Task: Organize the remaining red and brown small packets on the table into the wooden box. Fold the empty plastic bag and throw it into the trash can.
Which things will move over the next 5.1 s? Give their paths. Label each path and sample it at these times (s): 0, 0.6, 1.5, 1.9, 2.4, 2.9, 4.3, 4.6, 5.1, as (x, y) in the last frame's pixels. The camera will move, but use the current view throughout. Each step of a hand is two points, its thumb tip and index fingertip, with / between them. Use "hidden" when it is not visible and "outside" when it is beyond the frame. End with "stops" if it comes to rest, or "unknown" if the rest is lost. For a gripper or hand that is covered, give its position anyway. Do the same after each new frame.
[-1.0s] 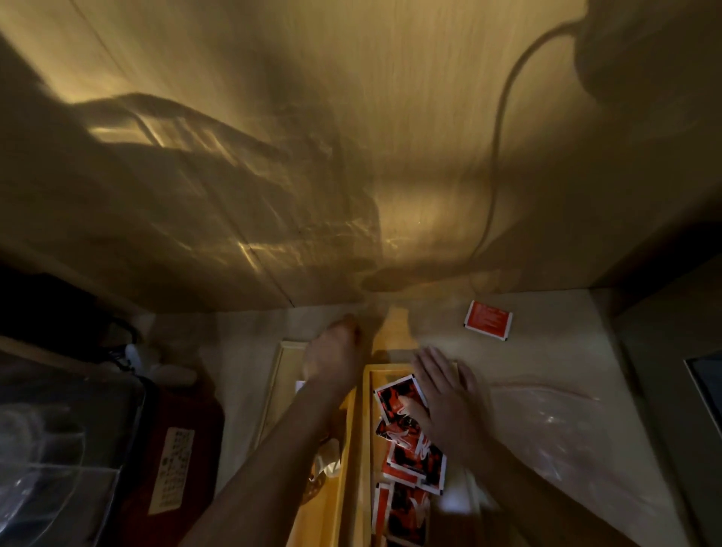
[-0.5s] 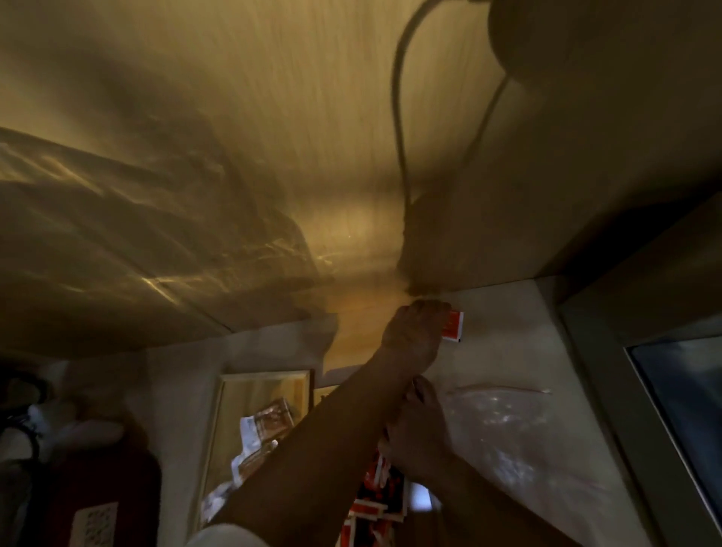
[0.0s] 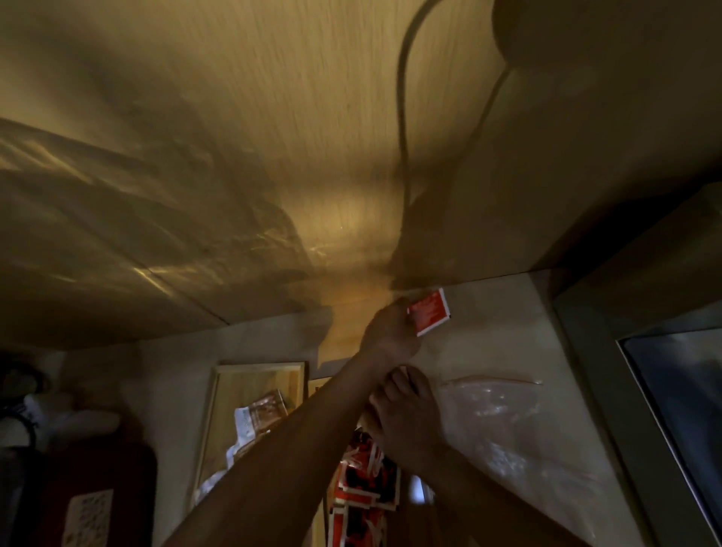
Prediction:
small red packet: (428, 311) (333, 421) stops
clear plastic zip bag: (508, 440) (508, 440) (513, 472) (500, 498) (513, 507) (475, 475) (398, 535) (393, 526) outside
left hand: (415, 323)/(412, 312) (317, 426)/(322, 443) (386, 433)/(380, 466) (493, 456)/(453, 442) (500, 504)/(506, 523) (422, 452)/(439, 451) outside/(375, 504) outside/(364, 508) outside/(349, 507)
right hand: (361, 409)/(371, 394) (358, 407)/(365, 373) (433, 391)/(433, 379) (548, 439)/(559, 437) (540, 459)/(559, 447) (540, 458)/(552, 480) (447, 487)/(435, 443) (425, 544)/(418, 526) (448, 537)/(426, 540)

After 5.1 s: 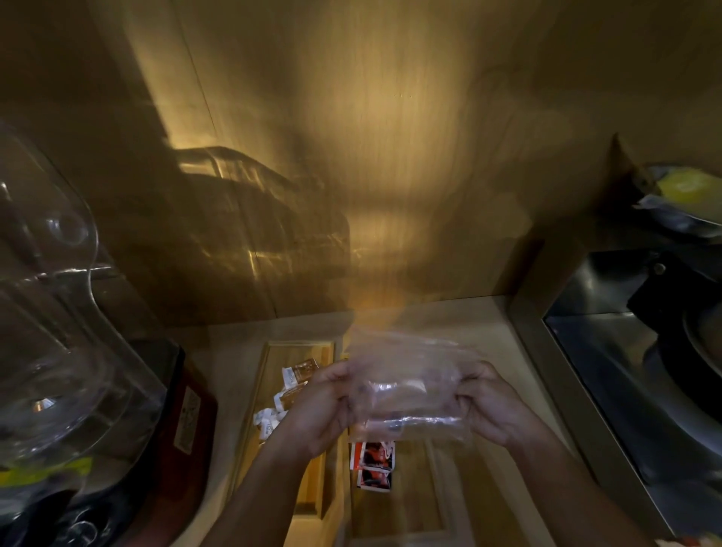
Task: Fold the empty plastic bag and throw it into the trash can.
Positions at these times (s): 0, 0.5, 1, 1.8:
clear plastic zip bag: (408, 389) (397, 433) (372, 438) outside
left hand: (362, 388)/(382, 363) (346, 373)/(388, 406) (348, 462)/(349, 419) outside
right hand: (438, 389)/(426, 375) (433, 399)/(428, 402) (417, 379)/(374, 392) outside/(285, 535)

